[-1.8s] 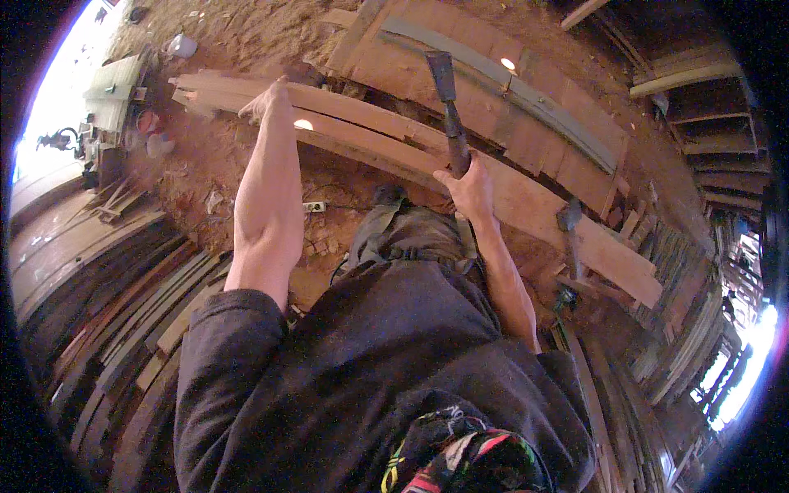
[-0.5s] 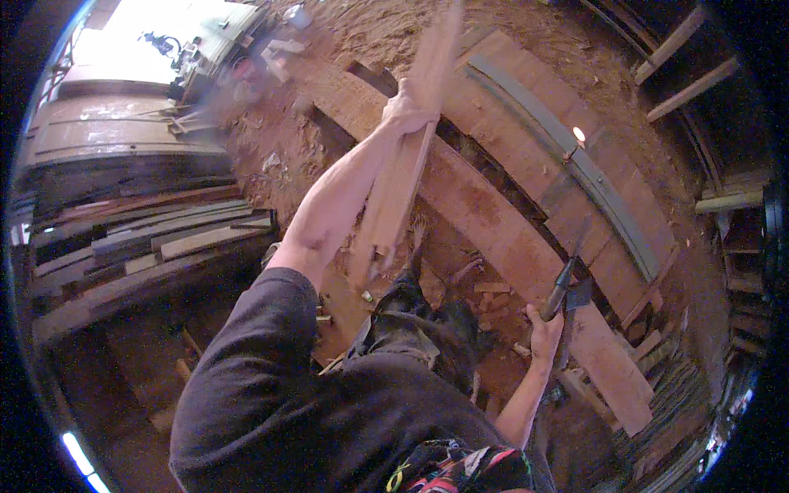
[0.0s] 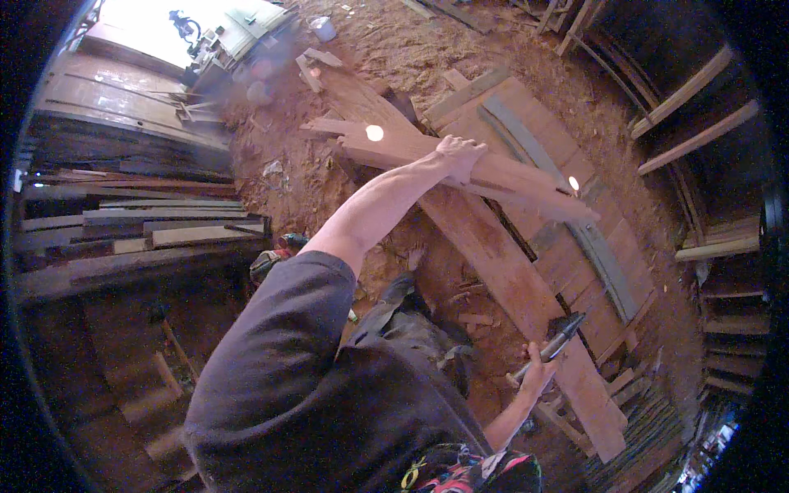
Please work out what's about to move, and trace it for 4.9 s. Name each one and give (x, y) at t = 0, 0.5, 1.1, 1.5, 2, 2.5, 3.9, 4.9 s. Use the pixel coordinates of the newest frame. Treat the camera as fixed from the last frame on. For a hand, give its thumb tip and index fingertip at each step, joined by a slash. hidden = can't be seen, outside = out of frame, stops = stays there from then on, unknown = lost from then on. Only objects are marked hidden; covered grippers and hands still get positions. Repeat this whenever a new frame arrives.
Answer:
pair of notched wooden boards: (456, 166) (432, 153) (408, 138) (404, 136) (400, 134) (390, 120) (393, 132) (393, 132)
large wood chisel: (551, 346) (557, 321) (560, 306) (539, 277) (534, 249) (508, 242) (478, 284) (504, 272)
hatchet with wooden handle: (561, 343) (561, 343) (561, 343) (561, 343) (561, 343) (561, 343) (561, 343) (546, 395)
left hand: (466, 179)/(481, 151) (442, 175)/(473, 158) (419, 155)/(445, 145) (405, 158)/(438, 138) (408, 154)/(437, 134) (387, 141)/(418, 112) (486, 300)/(496, 298) (502, 273)/(509, 268)
right hand: (533, 346)/(549, 341) (531, 316)/(546, 315) (540, 292)/(542, 298) (525, 266)/(529, 270) (503, 241)/(511, 253) (486, 232)/(502, 235) (506, 335)/(522, 323) (546, 390)/(541, 389)

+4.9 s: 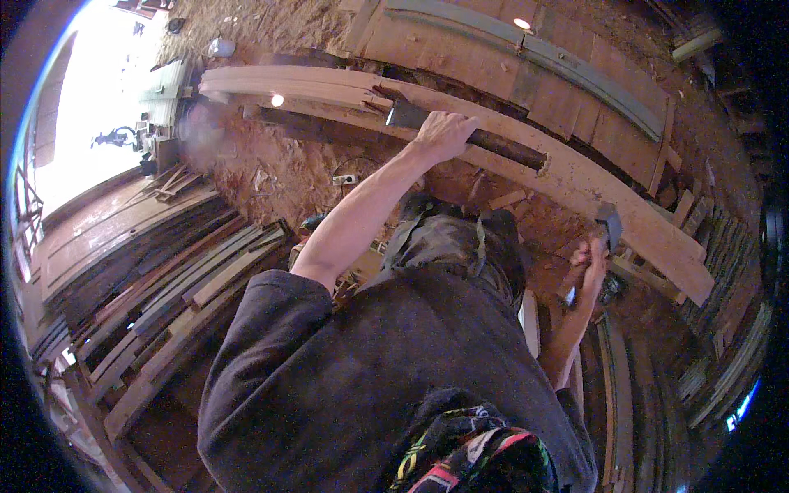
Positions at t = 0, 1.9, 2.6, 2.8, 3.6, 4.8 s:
large wood chisel: (466, 133) (469, 134) (468, 131) (450, 131) (470, 127) (471, 127)
hatchet with wooden handle: (598, 246) (558, 235) (565, 208) (536, 198) (565, 230) (564, 229)
left hand: (465, 134)/(470, 126) (469, 134)/(476, 125) (466, 132)/(470, 125) (448, 129)/(452, 123) (468, 130)/(479, 115) (465, 127)/(474, 114)
right hand: (592, 241)/(587, 242) (551, 226)/(547, 234) (548, 195)/(541, 201) (528, 193)/(525, 201) (557, 223)/(554, 230) (555, 223)/(552, 231)

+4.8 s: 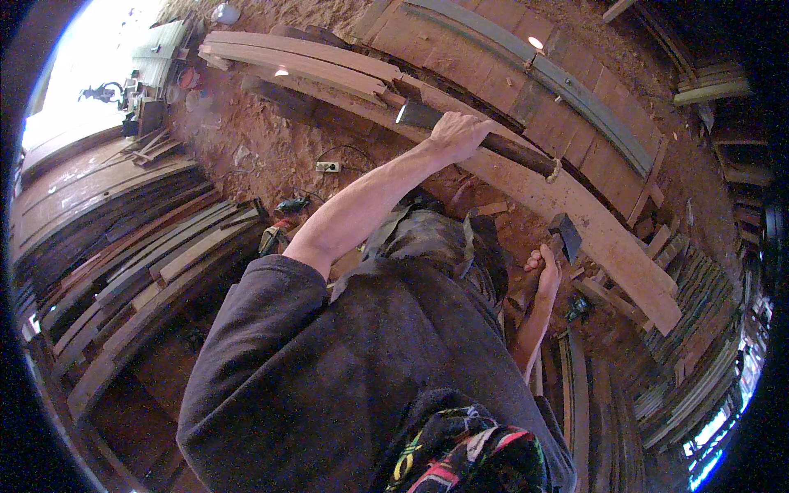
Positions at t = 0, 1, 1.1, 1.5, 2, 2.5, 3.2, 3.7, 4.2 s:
large wood chisel: (481, 138) (461, 132) (469, 137) (467, 135) (459, 132) (513, 142) (498, 121) (475, 114) (506, 124)
hatchet with wooden handle: (554, 251) (546, 217) (558, 223) (556, 212) (562, 220) (562, 244) (562, 253) (548, 199) (573, 237)
left hand: (475, 138)/(486, 126) (462, 129)/(466, 122) (468, 132)/(474, 125) (466, 130)/(472, 123) (456, 128)/(457, 124) (507, 149)/(516, 133) (493, 128)/(496, 113) (474, 118)/(475, 111) (498, 128)/(504, 121)
right hand: (546, 244)/(541, 251) (534, 214)/(533, 217) (545, 220)/(543, 223) (543, 209)/(540, 218) (548, 217)/(547, 221) (550, 242)/(550, 246) (552, 248)/(551, 250) (547, 198)/(541, 206) (564, 227)/(561, 233)

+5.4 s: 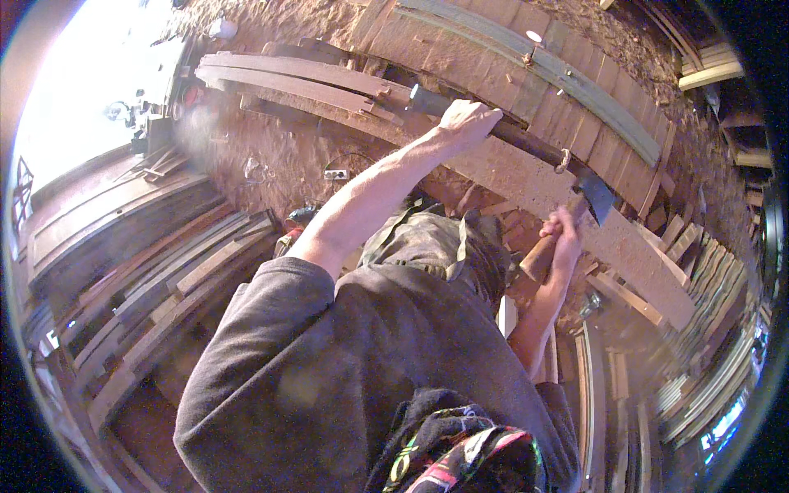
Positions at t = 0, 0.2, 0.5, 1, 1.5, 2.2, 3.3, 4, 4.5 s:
large wood chisel: (491, 124) (482, 121) (472, 124) (496, 132) (496, 127) (490, 126) (484, 129) (480, 124) (461, 143)
hatchet with wooden handle: (572, 218) (555, 203) (565, 216) (570, 239) (574, 246) (581, 244) (562, 205) (587, 211) (553, 223)
left hand: (489, 124)/(490, 121) (484, 127)/(481, 119) (467, 133)/(468, 125) (491, 137)/(497, 128) (491, 126)/(494, 123) (490, 126)/(491, 122) (479, 132)/(481, 124) (473, 124)/(477, 115) (460, 142)/(461, 137)
right hand: (563, 205)/(561, 209) (548, 197)/(546, 204) (556, 209)/(553, 216) (561, 235)/(561, 237) (564, 238)/(562, 243) (573, 236)/(571, 241) (548, 201)/(546, 206) (575, 199)/(569, 208) (544, 219)/(543, 223)

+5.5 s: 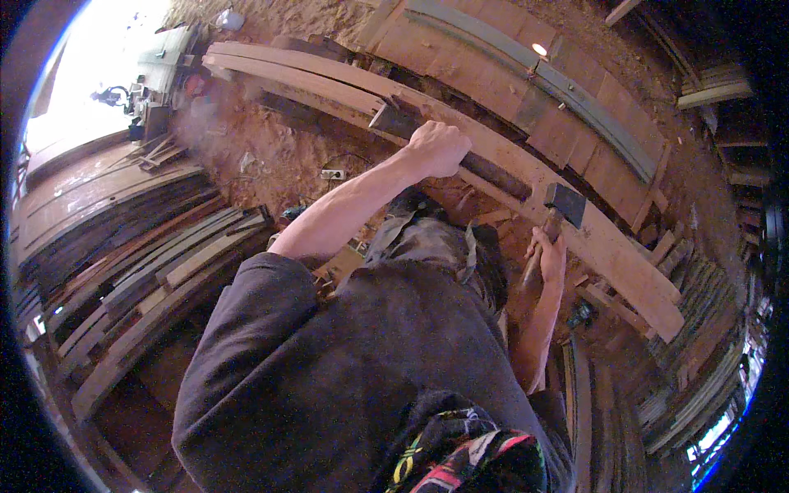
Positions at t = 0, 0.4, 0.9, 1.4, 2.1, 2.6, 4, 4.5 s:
pair of notched wooden boards: (308, 73) (308, 73) (308, 73) (312, 71) (351, 114) (396, 105) (376, 130) (387, 130)
large wood chisel: (451, 153) (452, 195) (508, 176) (537, 193) (548, 202) (575, 216) (550, 86) (571, 76)
hatchet with wooden handle: (551, 226) (567, 224) (551, 226) stops
left hand: (450, 160)/(453, 153) (448, 203)/(450, 190) (486, 196)/(499, 173) (309, 41)/(276, 90) (368, 100)/(326, 110) (387, 134)/(373, 99) (278, 189)/(270, 183) (281, 175)/(284, 171)
right hand: (538, 228)/(539, 229) (557, 233)/(574, 221) (507, 202)/(522, 187) (523, 216)/(539, 207) (531, 220)/(537, 219) (556, 231)/(558, 227) (532, 71)/(536, 68) (559, 70)/(562, 69)

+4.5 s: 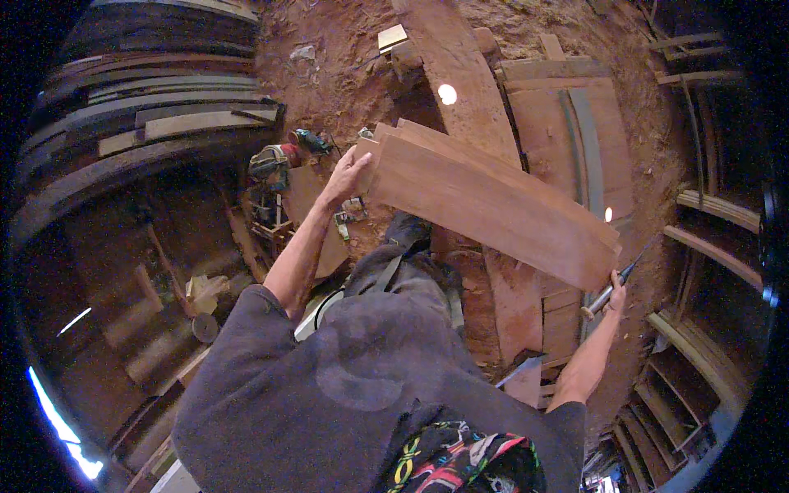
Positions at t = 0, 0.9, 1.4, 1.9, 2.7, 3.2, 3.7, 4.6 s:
pair of notched wooden boards: (487, 203) (500, 193) (511, 178) (512, 180) (518, 181) (523, 170) (495, 118) (505, 128)
large wood chisel: (616, 283) (562, 362) (577, 350) (600, 313) (595, 313) (586, 320) (546, 314) (530, 330)
left hand: (373, 157)/(373, 148) (420, 70)/(420, 74) (431, 48)/(427, 51) (439, 49)/(431, 52) (517, 186)/(558, 171) (519, 175)/(547, 175) (481, 110)/(522, 109) (530, 325)/(563, 329)
right hand: (615, 274)/(616, 271) (561, 342)/(559, 343) (570, 335)/(572, 339) (583, 308)/(596, 302) (578, 310)/(595, 308) (572, 319)/(580, 316) (562, 296)/(559, 291) (515, 346)/(527, 342)

